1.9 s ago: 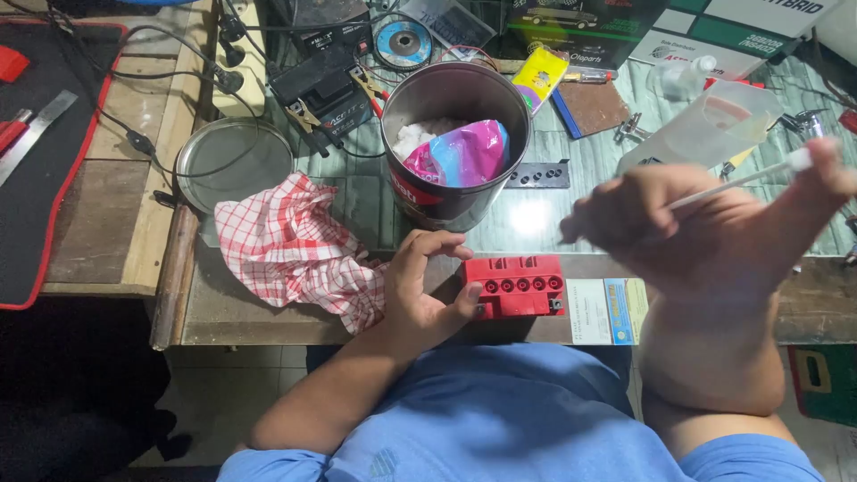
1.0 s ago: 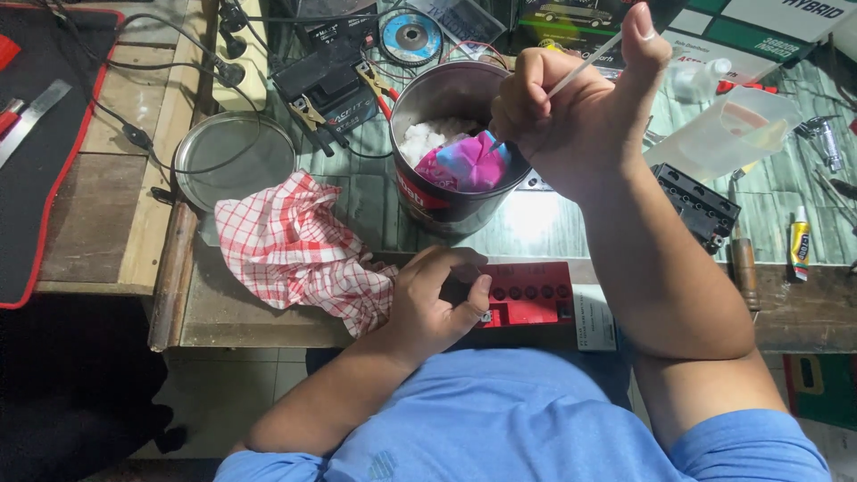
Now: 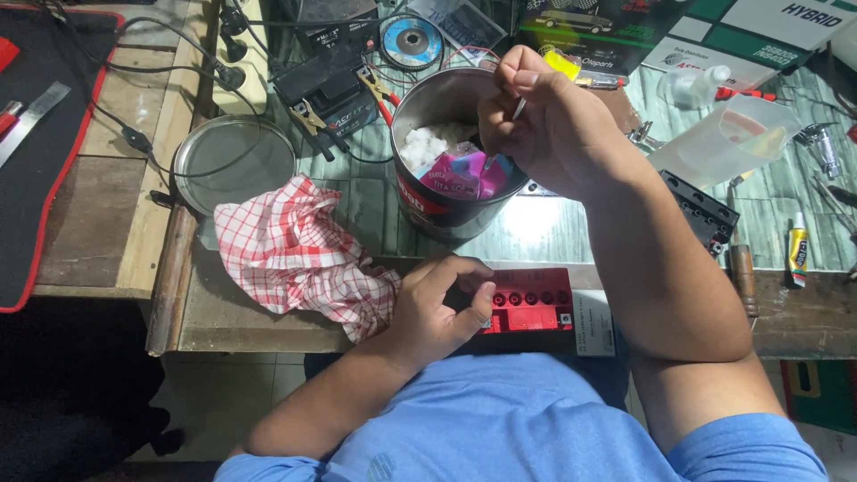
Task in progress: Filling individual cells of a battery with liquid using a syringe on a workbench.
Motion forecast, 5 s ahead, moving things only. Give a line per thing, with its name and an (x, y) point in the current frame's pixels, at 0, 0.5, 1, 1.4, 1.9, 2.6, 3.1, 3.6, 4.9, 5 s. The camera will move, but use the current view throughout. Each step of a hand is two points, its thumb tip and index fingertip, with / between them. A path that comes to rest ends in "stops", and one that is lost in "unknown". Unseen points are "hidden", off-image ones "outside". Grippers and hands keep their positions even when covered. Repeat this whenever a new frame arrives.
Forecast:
small clear syringe with white plunger: (518, 108) (524, 122) (612, 111) (604, 120) (555, 143) (570, 266) (548, 285) (531, 297) (528, 288) (532, 290)
pink and blue plastic pouch: (467, 173) (470, 173) (480, 148) (476, 167) stops
left hand: (490, 288)/(487, 277) (495, 295)/(488, 280) (493, 292)/(488, 282) (496, 295)/(493, 289) (490, 286)/(486, 276) (462, 282)/(478, 267) (469, 281)/(479, 275) (476, 286)/(490, 284) (522, 307)/(530, 294) (520, 304)/(528, 292)
right hand: (514, 85)/(512, 88) (526, 101)/(504, 52) (710, 50)/(646, 42) (683, 80)/(638, 66) (601, 161)/(610, 120) (631, 278)/(615, 257) (585, 291)/(570, 271) (559, 296)/(514, 284) (536, 300)/(532, 284) (538, 309)/(530, 278)

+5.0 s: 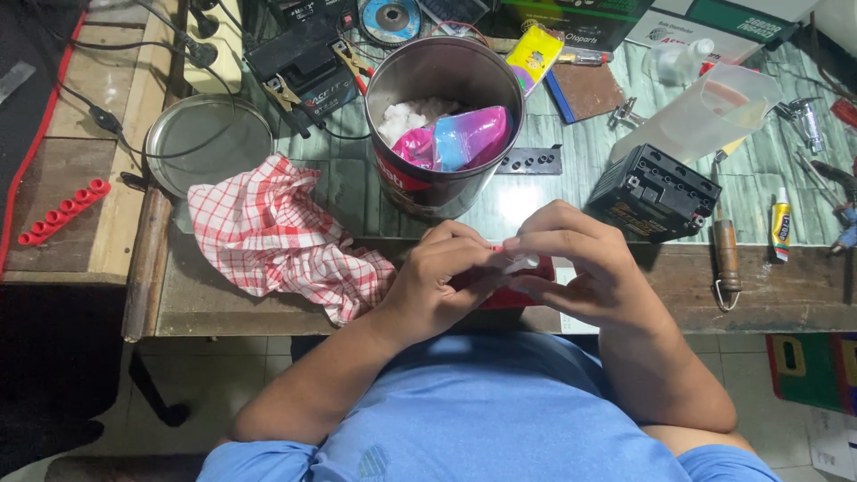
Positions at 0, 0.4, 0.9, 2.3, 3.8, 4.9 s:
left hand: (502, 280)/(509, 266) (499, 277)/(511, 263) (503, 280)/(512, 269) (504, 274)/(520, 256) (482, 299)/(505, 272) (503, 273)/(509, 238)
right hand: (518, 282)/(509, 250) (517, 320)/(499, 233) (534, 299)/(527, 231) (538, 252)/(550, 226) (521, 271)/(515, 249) (539, 264)/(527, 267)

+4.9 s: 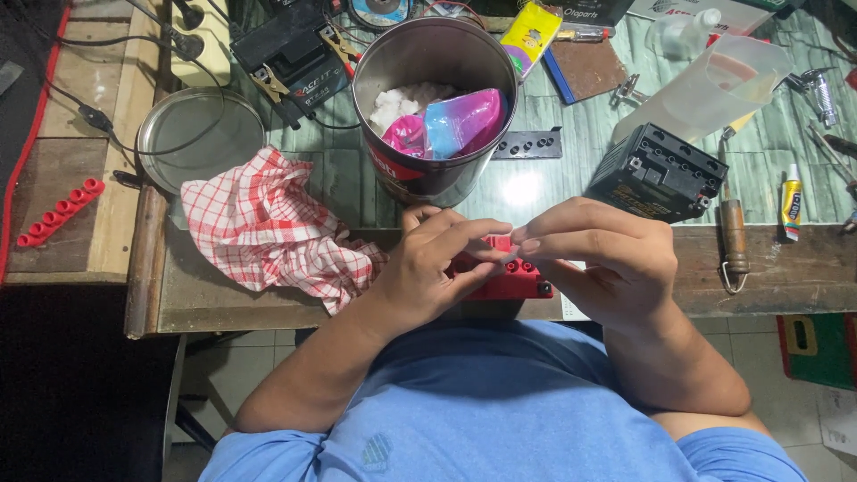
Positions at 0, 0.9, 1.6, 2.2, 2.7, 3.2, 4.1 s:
small clear syringe with white plunger: (510, 256) (521, 248) (524, 247) (530, 244) (511, 250) (549, 240) (503, 14)
left hand: (499, 263)/(505, 227) (496, 267)/(498, 257) (496, 269)/(501, 259) (497, 267)/(502, 257) (497, 274)/(500, 258) (492, 276)/(490, 229) (469, 261)/(473, 256)
right hand: (534, 253)/(521, 257) (528, 248)/(569, 222) (537, 242)/(591, 214) (550, 236)/(605, 222) (499, 271)/(518, 219) (535, 260)/(645, 171) (510, 18)/outside

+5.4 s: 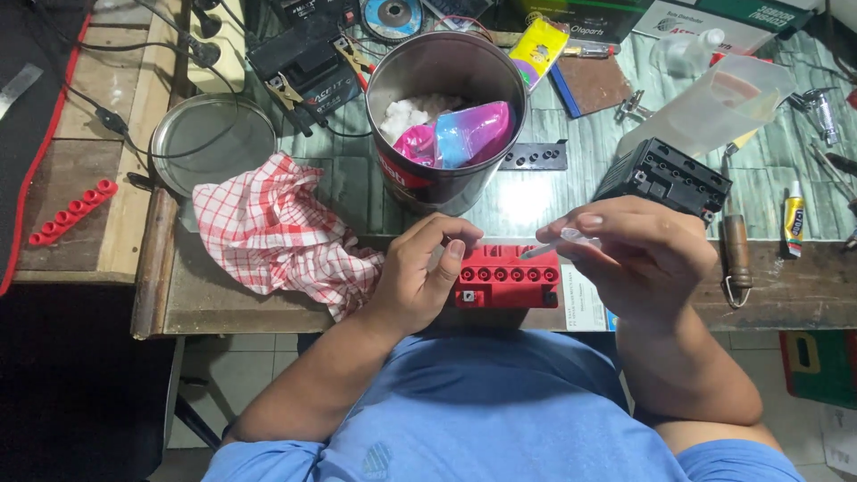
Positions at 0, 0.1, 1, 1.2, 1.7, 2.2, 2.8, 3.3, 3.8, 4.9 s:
small clear syringe with white plunger: (557, 242) (552, 246) (529, 258) (520, 263) (519, 259) (517, 263) (545, 268) (534, 267) (518, 265) (525, 262)
left hand: (458, 246)/(476, 238) (460, 245)/(476, 239) (471, 253)/(486, 247) stops
right hand: (559, 242)/(585, 227) (553, 246)/(582, 230) (528, 267)/(524, 248) (528, 272)/(520, 258) (532, 267)/(519, 249) (527, 273)/(511, 252) (560, 274)/(572, 251) (543, 269)/(539, 252) (529, 280)/(516, 266) (530, 268)/(523, 249)

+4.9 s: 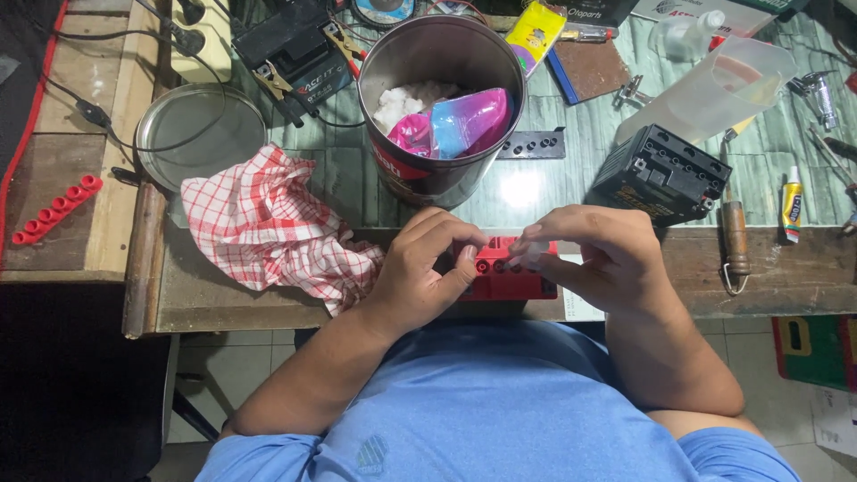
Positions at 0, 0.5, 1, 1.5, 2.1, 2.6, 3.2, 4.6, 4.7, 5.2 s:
left hand: (474, 248)/(487, 243) (473, 249)/(487, 244) (475, 248)/(488, 241) (477, 249)/(488, 244) (497, 262)/(497, 250) (477, 248)/(486, 244) (505, 279)/(508, 258) (503, 273)/(506, 257) (502, 273)/(505, 258) (499, 273)/(503, 263)
right hand: (529, 260)/(523, 241) (542, 260)/(530, 241) (527, 262)/(515, 246) (530, 276)/(511, 263) (530, 265)/(502, 241) (529, 274)/(530, 264) (508, 280)/(511, 267) (559, 257)/(576, 247) (563, 253)/(607, 245) (513, 266)/(517, 237)

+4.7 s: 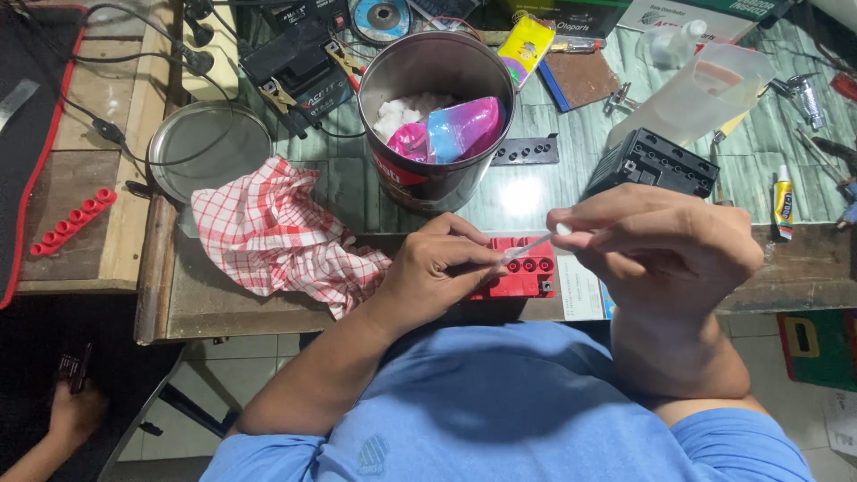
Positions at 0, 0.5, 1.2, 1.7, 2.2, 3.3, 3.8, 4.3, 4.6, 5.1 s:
small clear syringe with white plunger: (533, 245) (508, 252) (510, 252) (509, 255) (529, 258) (528, 253) (527, 245) (525, 250) (521, 253) (512, 258)
left hand: (499, 272)/(501, 257) (495, 272)/(499, 262) (495, 280)/(506, 259) (495, 281)/(506, 260) (504, 281)/(510, 251) (505, 289)/(499, 238) stops
right hand: (552, 244)/(592, 235) (507, 261)/(509, 232) (505, 268)/(524, 233) (499, 272)/(511, 240) (550, 250)/(548, 250) (545, 248)/(552, 236) (526, 262)/(541, 227) (533, 254)/(536, 237) (529, 256)/(531, 238) (522, 272)/(521, 250)

